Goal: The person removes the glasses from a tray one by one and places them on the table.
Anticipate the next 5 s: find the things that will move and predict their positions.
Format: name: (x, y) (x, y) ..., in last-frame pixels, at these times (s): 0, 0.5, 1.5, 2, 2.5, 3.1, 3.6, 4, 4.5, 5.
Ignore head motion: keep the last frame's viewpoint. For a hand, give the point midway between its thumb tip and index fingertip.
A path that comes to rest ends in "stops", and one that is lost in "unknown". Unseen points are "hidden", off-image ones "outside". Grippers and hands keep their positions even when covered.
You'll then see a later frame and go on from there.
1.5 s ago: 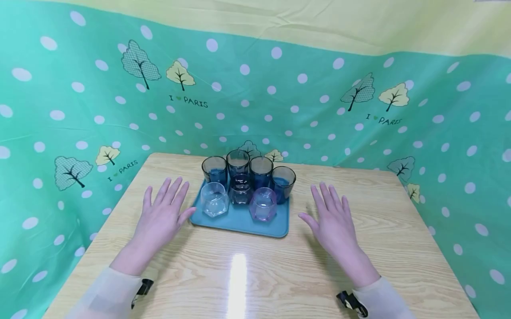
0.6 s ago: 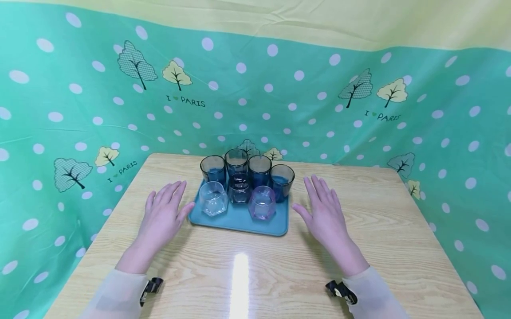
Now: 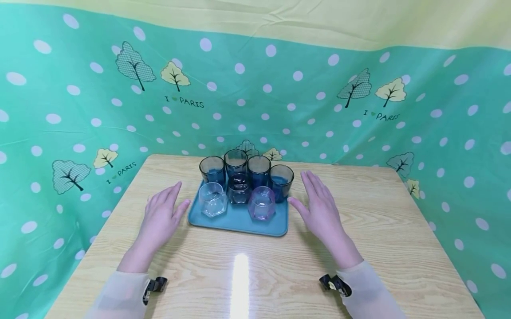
left hand: (178, 192) (178, 191) (182, 195) (185, 199) (186, 203) (185, 204) stops
right hand: (295, 185) (291, 181) (288, 176) (285, 175) (283, 174) stops

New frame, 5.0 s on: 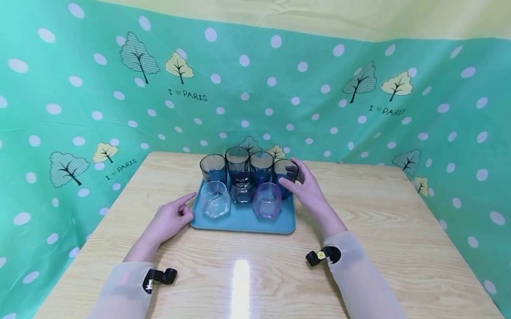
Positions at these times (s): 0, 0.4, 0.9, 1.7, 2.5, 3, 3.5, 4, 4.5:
tall smoky gray glass: (284, 178) (285, 178) (286, 180) (294, 174) (314, 166) (319, 169) (324, 169) stops
right hand: (285, 168) (284, 168) (283, 171) (294, 164) (315, 156) (322, 158) (326, 159) stops

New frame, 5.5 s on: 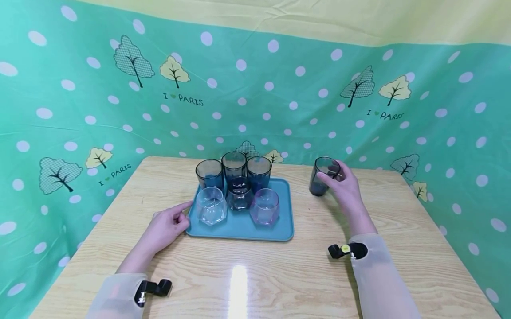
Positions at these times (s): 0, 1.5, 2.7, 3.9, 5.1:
right hand: (325, 166) (326, 167) (335, 159) (304, 147) (260, 157)

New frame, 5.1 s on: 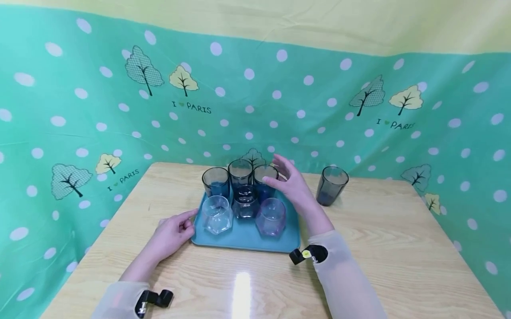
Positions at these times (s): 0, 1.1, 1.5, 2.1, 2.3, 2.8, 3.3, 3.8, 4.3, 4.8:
tall smoky gray glass: (265, 183) (265, 182) (265, 182) (265, 182) (265, 181) (265, 182) (265, 182) (268, 180) (273, 177) (274, 174)
right hand: (267, 165) (261, 174) (261, 174) (261, 174) (261, 174) (261, 175) (261, 174) (266, 171) (269, 167) (272, 163)

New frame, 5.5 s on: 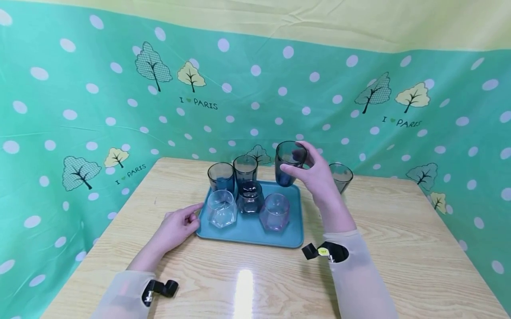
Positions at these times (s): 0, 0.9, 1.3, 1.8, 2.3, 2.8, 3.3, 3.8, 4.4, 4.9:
tall smoky gray glass: (288, 163) (298, 163) (316, 166) (337, 175) (360, 172) (376, 171) (378, 173) (375, 178) (368, 183) (364, 185)
right hand: (287, 152) (299, 152) (318, 154) (341, 163) (366, 162) (384, 160) (385, 162) (381, 167) (373, 172) (371, 175)

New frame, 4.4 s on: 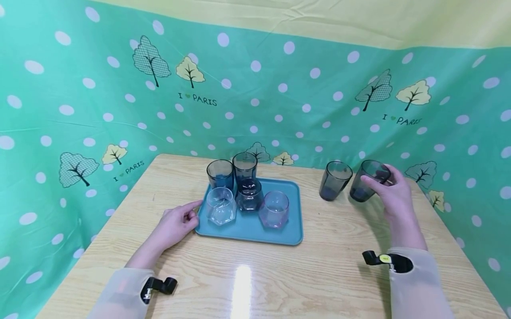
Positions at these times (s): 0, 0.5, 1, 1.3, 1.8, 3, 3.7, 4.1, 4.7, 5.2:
right hand: (373, 170) (370, 173) (368, 174) (367, 174) (368, 174) (367, 175) (378, 167) (376, 150) (322, 138) (276, 143)

